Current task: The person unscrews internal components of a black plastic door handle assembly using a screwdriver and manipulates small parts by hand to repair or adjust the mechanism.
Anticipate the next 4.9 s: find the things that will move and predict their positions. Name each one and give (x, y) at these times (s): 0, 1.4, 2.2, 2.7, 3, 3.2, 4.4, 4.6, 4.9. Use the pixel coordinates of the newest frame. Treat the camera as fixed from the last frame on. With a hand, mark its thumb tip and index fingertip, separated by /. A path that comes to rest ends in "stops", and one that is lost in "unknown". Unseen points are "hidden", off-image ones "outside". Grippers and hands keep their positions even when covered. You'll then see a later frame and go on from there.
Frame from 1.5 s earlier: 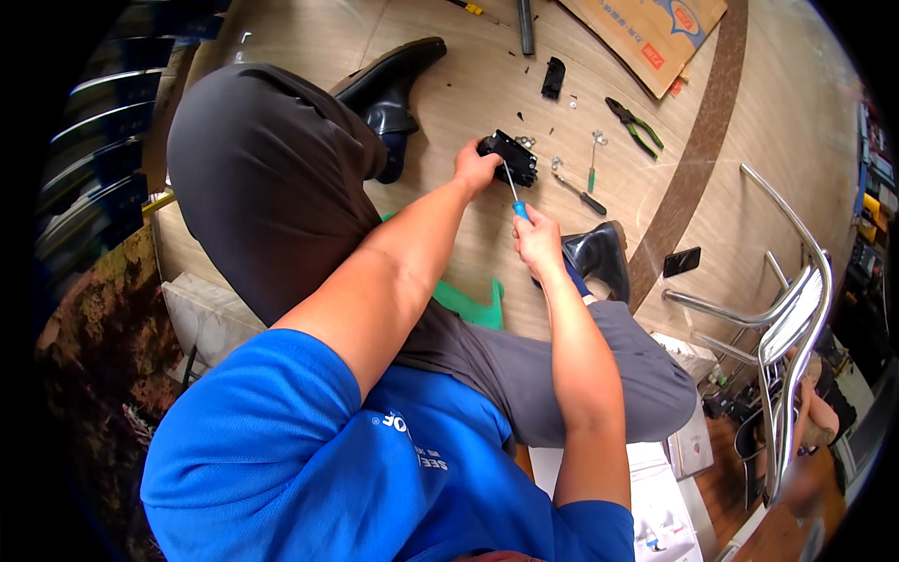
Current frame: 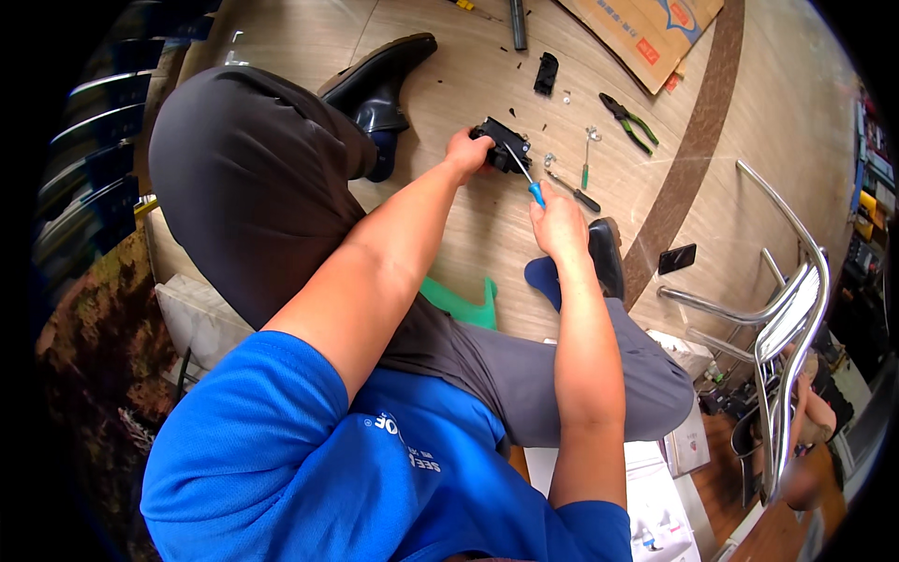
black plastic door handle assembly: (503, 146) (516, 158) (530, 161) (530, 165) (532, 167) (534, 171) (535, 177) stops
blue-handled screwdriver: (532, 184) (517, 182) (529, 188) (524, 189) (533, 199) (535, 203) (525, 206) (536, 207) (534, 209)
left hand: (492, 143)/(485, 134) (514, 161)/(497, 145) (537, 155)/(513, 151) (538, 159)/(507, 145) (540, 166)/(510, 144) (543, 166)/(513, 145) (547, 167)/(519, 149) (546, 172)/(519, 146) (544, 176)/(520, 147)
right hand: (534, 206)/(542, 188) (518, 197)/(528, 187) (526, 203)/(536, 198) (518, 203)/(528, 198) (525, 209)/(534, 210) (528, 212)/(536, 214) (516, 213)/(529, 218) (529, 219)/(541, 220) (527, 220)/(539, 223)

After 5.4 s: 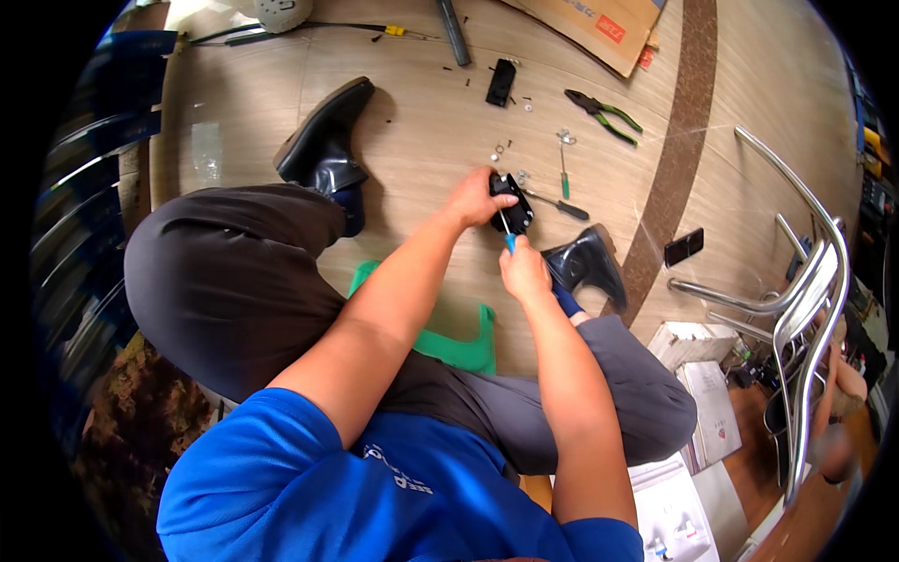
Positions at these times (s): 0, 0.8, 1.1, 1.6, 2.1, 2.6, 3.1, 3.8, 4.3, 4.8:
black plastic door handle assembly: (511, 204) (499, 205) (496, 206) (503, 201) (503, 195) (499, 191) (499, 188) (495, 181) (524, 167) (629, 254)
blue-handled screwdriver: (508, 235) (496, 236) (494, 236) (528, 255) (519, 243) (519, 237) (509, 234) (503, 228) (579, 246) (695, 303)
left hand: (513, 200)/(493, 172) (502, 198)/(477, 174) (500, 197)/(476, 174) (501, 198)/(485, 173) (492, 201)/(488, 170) (502, 188)/(481, 162) (499, 180)/(477, 157) (497, 173)/(475, 151) (511, 146)/(508, 152) (624, 215)/(611, 210)
right hand: (506, 251)/(518, 250) (496, 248)/(504, 250) (496, 249)/(504, 249) (529, 274)/(536, 269) (520, 262)/(527, 261) (519, 256)/(527, 252) (509, 249)/(516, 249) (502, 247)/(508, 244) (567, 266)/(574, 268) (651, 327)/(683, 264)

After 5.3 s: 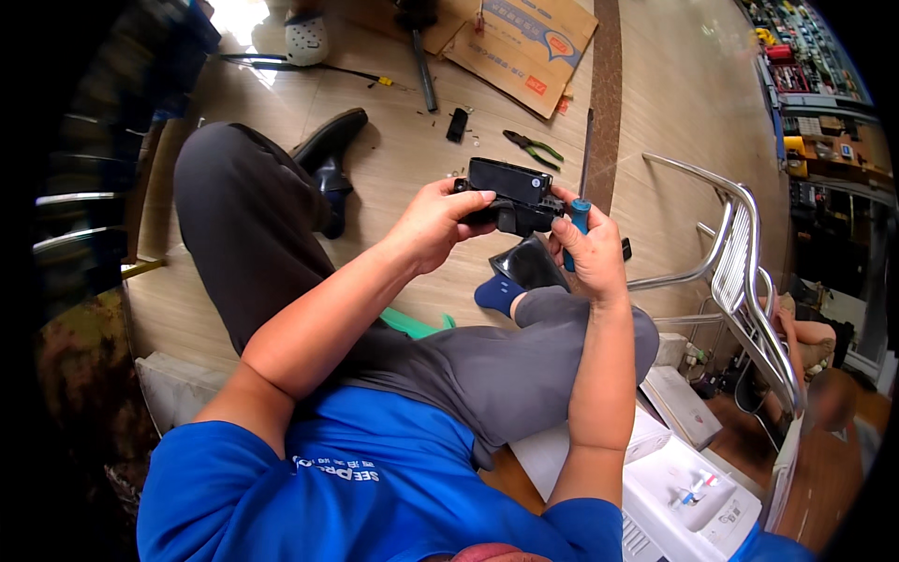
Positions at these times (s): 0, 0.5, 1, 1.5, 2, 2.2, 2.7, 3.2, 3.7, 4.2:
blue-handled screwdriver: (580, 198) (564, 191) (561, 186) (569, 184) (571, 186) stops
left hand: (489, 192)/(491, 189) (486, 198)/(489, 202) (482, 189)/(489, 184) (490, 188)/(492, 176) (494, 188)/(491, 181) (495, 188)/(489, 181) (495, 192)/(476, 179) (493, 191)/(481, 179) (485, 192)/(487, 182) (483, 195)/(488, 171)
right hand: (552, 219)/(550, 193) (545, 202)/(543, 192) (547, 196)/(542, 182) (561, 189)/(546, 177) (564, 191)/(546, 182) (565, 193)/(548, 182) (565, 194)/(548, 183) (560, 197)/(547, 182) (554, 200)/(545, 183) (551, 211)/(550, 181)

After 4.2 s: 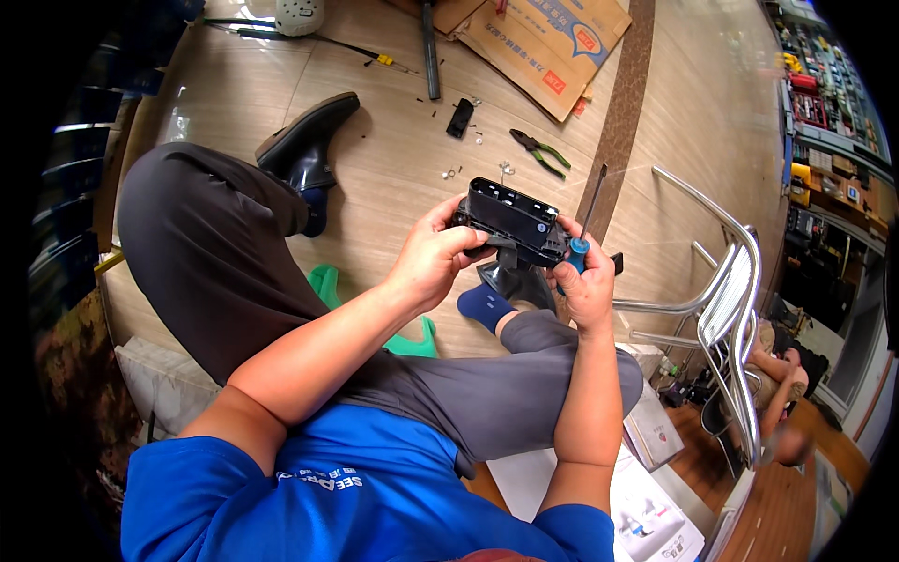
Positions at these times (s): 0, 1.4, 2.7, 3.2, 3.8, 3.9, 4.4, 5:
blue-handled screwdriver: (580, 242) (596, 269) (594, 266) (592, 264) stops
left hand: (480, 235)/(490, 201) (483, 240)/(494, 170) stops
right hand: (555, 268)/(558, 218) (551, 285)/(564, 241) stops

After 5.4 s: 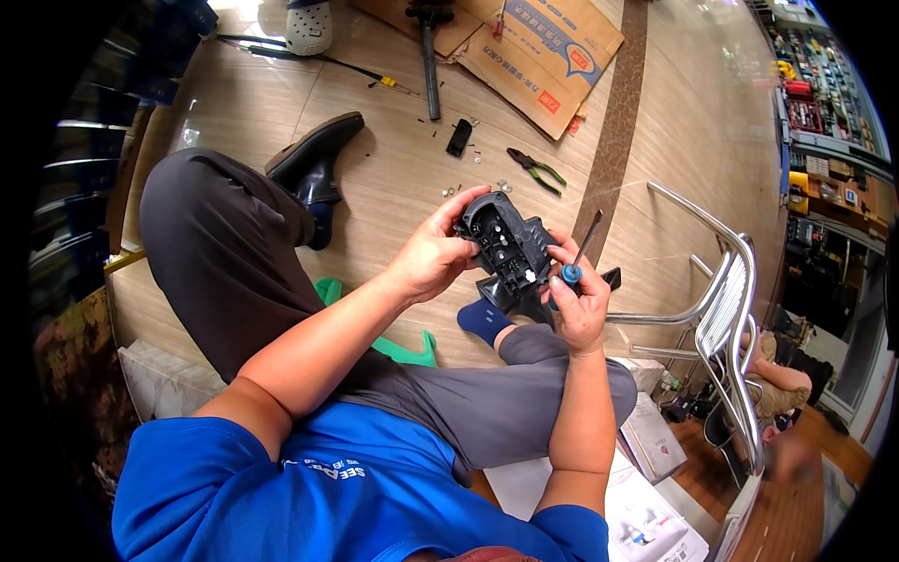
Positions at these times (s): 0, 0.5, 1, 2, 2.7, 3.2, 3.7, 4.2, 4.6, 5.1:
black plastic door handle assembly: (506, 244) (510, 247) (513, 250) (502, 235) (504, 234) (500, 227) (497, 213) (499, 212) (489, 205) (479, 202)
blue-handled screwdriver: (575, 264) (574, 253) (576, 249) (601, 250) (534, 295) (534, 286) (519, 280) (521, 275) (506, 264) (518, 264)
left hand: (478, 250)/(487, 189) (475, 237)/(491, 194) (493, 257)/(491, 201) (495, 262)/(473, 190) (504, 272)/(483, 200) (508, 267)/(480, 198) (505, 239)/(471, 191) (507, 235)/(477, 189) (499, 220)/(463, 181) (491, 220)/(458, 172)
right hand: (552, 280)/(550, 248) (555, 263)/(553, 242) (561, 259)/(552, 242) (576, 256)/(575, 249) (526, 310)/(531, 291) (524, 298)/(538, 285) (505, 288)/(523, 288) (506, 283)/(525, 284) (490, 270)/(510, 276) (504, 274)/(523, 274)

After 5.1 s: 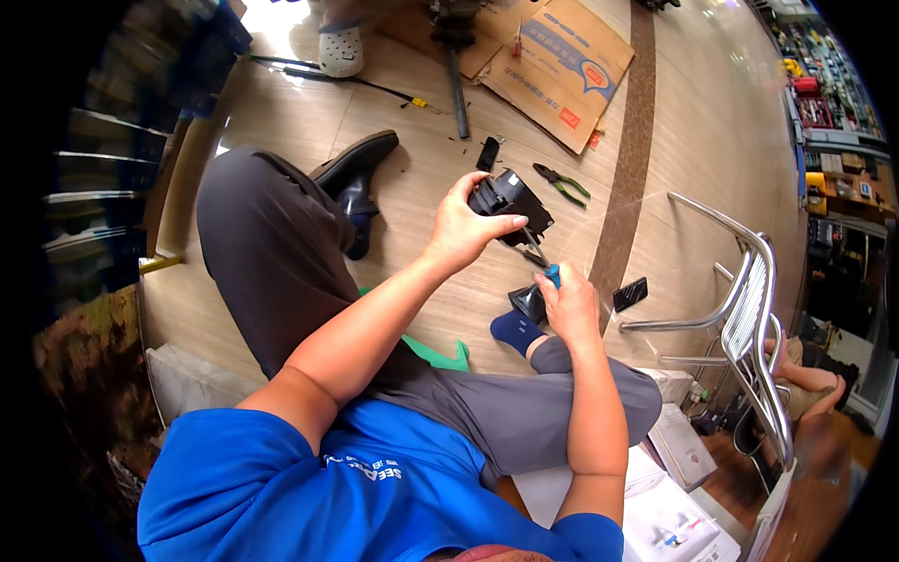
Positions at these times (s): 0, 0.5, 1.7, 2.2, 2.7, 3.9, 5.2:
blue-handled screwdriver: (548, 266) (548, 259) (536, 259) (521, 253) (547, 255) (568, 265) (539, 260)
left hand: (523, 222)/(491, 181) (504, 207)/(502, 185) (493, 194)/(496, 181) (490, 186)/(492, 178) (483, 183)/(495, 173) (487, 178)/(497, 168) (523, 210)/(505, 175)
right hand: (536, 276)/(553, 276) (542, 275)/(563, 277) (528, 275)/(549, 278) (512, 267)/(530, 274) (540, 269)/(558, 273) (557, 278)/(575, 285) (524, 269)/(545, 272)

